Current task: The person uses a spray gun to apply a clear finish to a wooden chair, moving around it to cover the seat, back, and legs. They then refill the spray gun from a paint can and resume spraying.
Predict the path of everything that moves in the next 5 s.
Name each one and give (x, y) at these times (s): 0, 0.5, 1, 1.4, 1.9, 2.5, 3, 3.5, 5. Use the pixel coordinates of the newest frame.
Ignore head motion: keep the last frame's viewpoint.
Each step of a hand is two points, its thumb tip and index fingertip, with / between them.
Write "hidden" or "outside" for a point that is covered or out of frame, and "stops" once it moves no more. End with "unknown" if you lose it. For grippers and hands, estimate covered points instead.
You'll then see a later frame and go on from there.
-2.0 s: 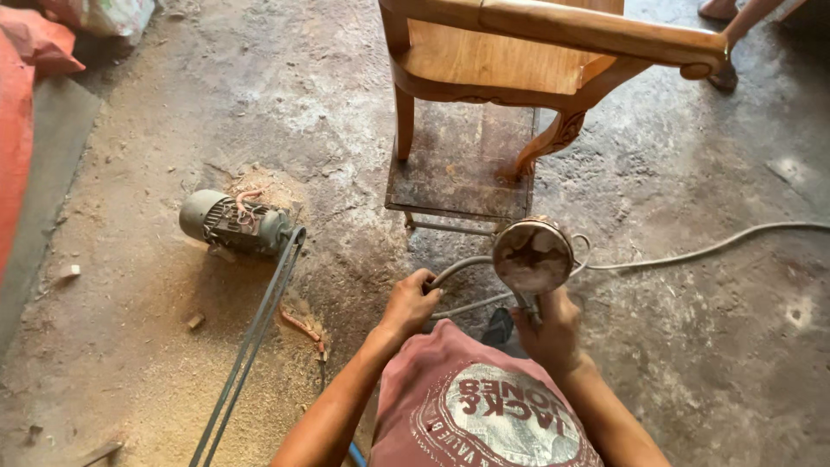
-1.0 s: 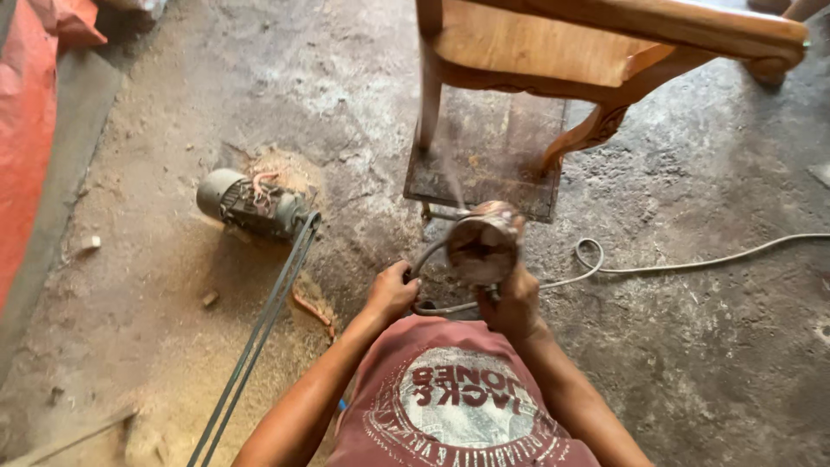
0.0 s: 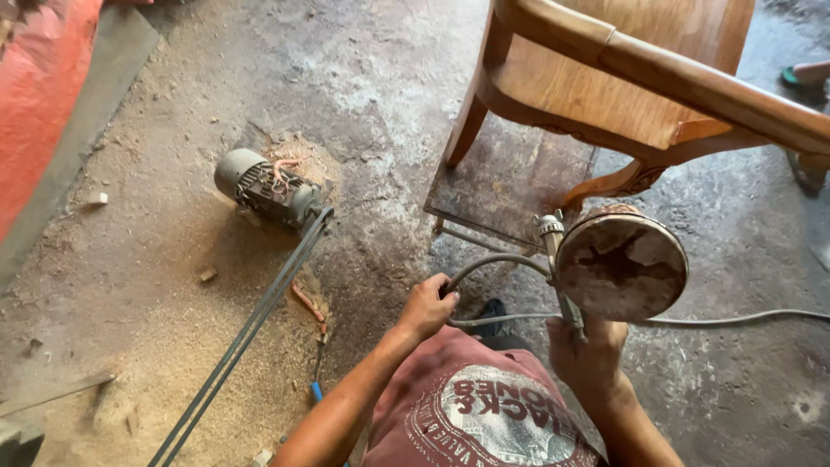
metal spray gun with paint cup: (603, 266) (674, 164) (736, 125) (819, 213) (649, 197) outside (812, 31) outside (742, 171)
grey air hose: (499, 258) (519, 270) (555, 281) (564, 297) (505, 240) (550, 195) (539, 210) (574, 192) (560, 280)
left hand: (455, 293)/(452, 293) (457, 297)/(457, 296) (470, 301)/(469, 301) (484, 305)/(482, 301) (442, 278)/(440, 278) (465, 260)/(463, 261) (461, 266)/(463, 268) (469, 260)/(467, 262) (475, 295)/(473, 293)
right hand: (555, 314)/(572, 283) (626, 260)/(611, 259) (691, 208)/(661, 244) (727, 282)/(698, 296) (569, 269)/(589, 250) (752, 176)/(756, 166) (665, 189)/(687, 185) outside/(819, 149) (687, 274)/(660, 288)

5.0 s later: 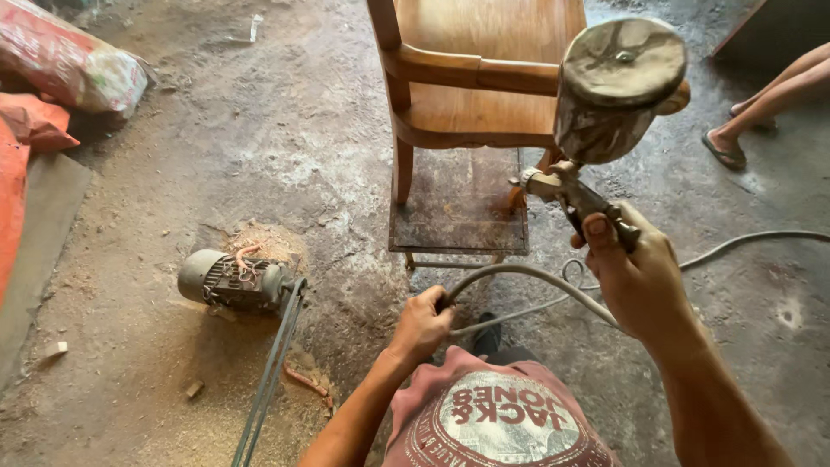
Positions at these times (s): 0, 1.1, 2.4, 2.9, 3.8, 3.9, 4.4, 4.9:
metal spray gun with paint cup: (603, 130) (604, 222) (449, 239) (469, 263) (764, 334) (742, 273) (719, 182) (711, 98)
grey air hose: (519, 269) (478, 278) (413, 272) (430, 281) (555, 276) (560, 273) (612, 272) (617, 206)
left hand: (451, 308)/(450, 307) (425, 275)/(427, 274) (395, 269)/(391, 270) (403, 277)/(400, 276) (517, 279)/(513, 280) (525, 273)/(522, 273) (558, 263)/(553, 261) (597, 231)/(589, 233)
right hand: (597, 221)/(589, 242) (517, 261)/(541, 267) (419, 262)/(450, 268) (440, 282)/(462, 285) (709, 365)/(684, 343) (721, 327)/(688, 315) (751, 226)/(702, 244) (755, 140)/(726, 144)

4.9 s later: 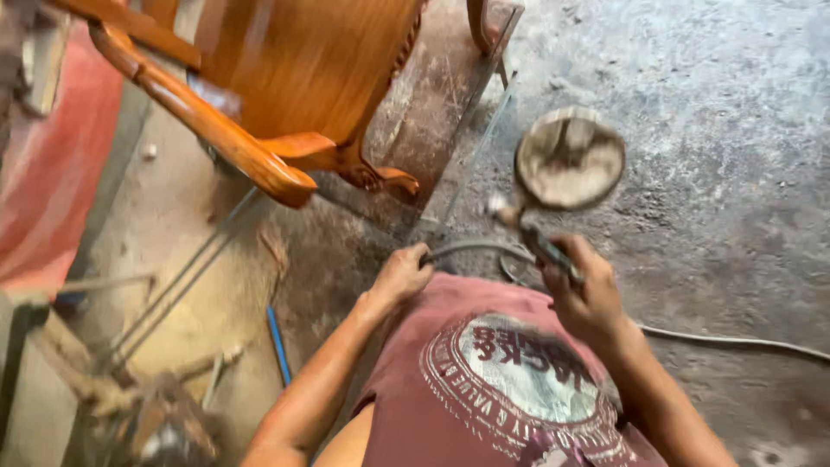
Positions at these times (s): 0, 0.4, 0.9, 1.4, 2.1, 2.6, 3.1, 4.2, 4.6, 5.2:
metal spray gun with paint cup: (558, 182) (688, 2) outside outside outside outside outside outside outside outside
grey air hose: (480, 245) (537, 199) (569, 122) (557, 65) outside outside outside (417, 45) (471, 85) outside
left hand: (428, 262)/(425, 259) (473, 250)/(467, 244) (484, 183)/(481, 178) (507, 123)/(498, 126) (487, 82)/(469, 87) (391, 54)/(375, 51) (388, 69)/(374, 66) (395, 135)/(389, 136) (450, 160)/(437, 162) outside
right hand: (551, 267)/(548, 250) (653, 119)/(646, 119) outside outside outside outside outside outside outside outside

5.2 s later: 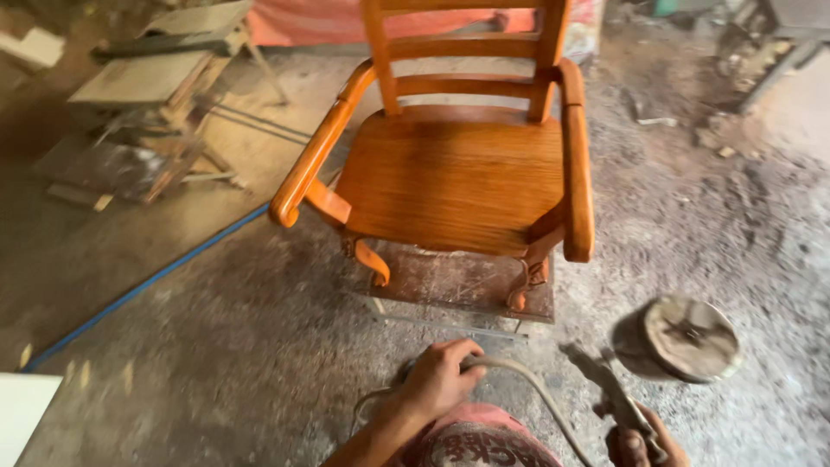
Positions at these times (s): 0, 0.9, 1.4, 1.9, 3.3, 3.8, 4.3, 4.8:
metal spray gun with paint cup: (655, 353) (575, 322) (601, 327) (636, 325) (252, 381) outside outside outside
grey air hose: (525, 374) (486, 380) (521, 416) (359, 425) outside outside outside outside
left hand: (482, 373)/(479, 361) (438, 390)/(433, 381) (457, 399)/(429, 359) outside (310, 456)/(283, 418) outside outside outside
right hand: (621, 414)/(621, 387) (560, 393)/(560, 370) (579, 401)/(568, 382) (573, 428)/(557, 413) (296, 433)/(289, 405) outside outside outside

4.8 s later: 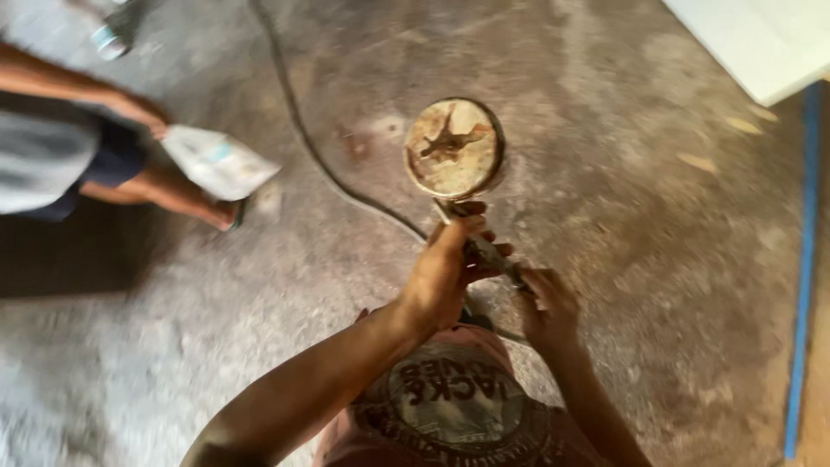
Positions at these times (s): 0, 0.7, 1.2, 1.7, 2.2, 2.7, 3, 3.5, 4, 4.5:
metal spray gun with paint cup: (456, 175) (604, 160) (674, 225) outside outside outside outside outside outside outside
grey air hose: (376, 208) (410, 193) (570, 368) outside outside outside outside outside outside outside
left hand: (472, 218)/(482, 210) (600, 198)/(608, 209) (631, 248)/(625, 273) outside outside outside outside outside outside outside
right hand: (519, 285)/(524, 268) (580, 308)/(599, 291) (532, 317)/(566, 321) (365, 426)/(370, 461) (294, 466)/outside outside outside outside (332, 449)/outside outside

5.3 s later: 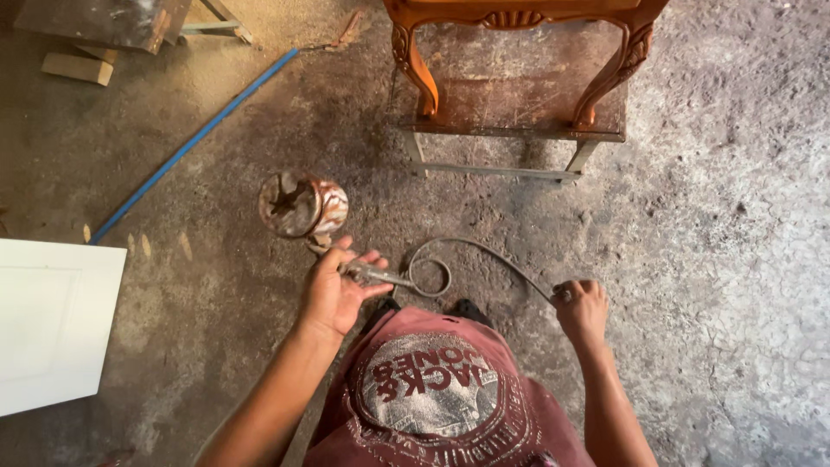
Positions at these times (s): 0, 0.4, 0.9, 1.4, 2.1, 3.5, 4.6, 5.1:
metal spray gun with paint cup: (318, 223) (317, 243) (312, 267) (233, 317) (135, 447) (67, 324) (283, 207) (288, 200)
grey air hose: (473, 244) (474, 243) (473, 242) (430, 257) stops
left hand: (351, 253)/(349, 238) (346, 273)/(341, 253) (335, 293)/(331, 272) (268, 330)/(260, 320) (182, 443)/(173, 434) (95, 351)/(115, 338) (258, 194)/(274, 191) (277, 192)/(289, 195)
right hand: (551, 291)/(559, 281) (567, 261)/(569, 277) (552, 231)/(547, 242) (438, 259)/(414, 280) (251, 333)/(231, 321) (78, 372)/(71, 348) (279, 239)/(281, 227) (285, 207)/(296, 195)

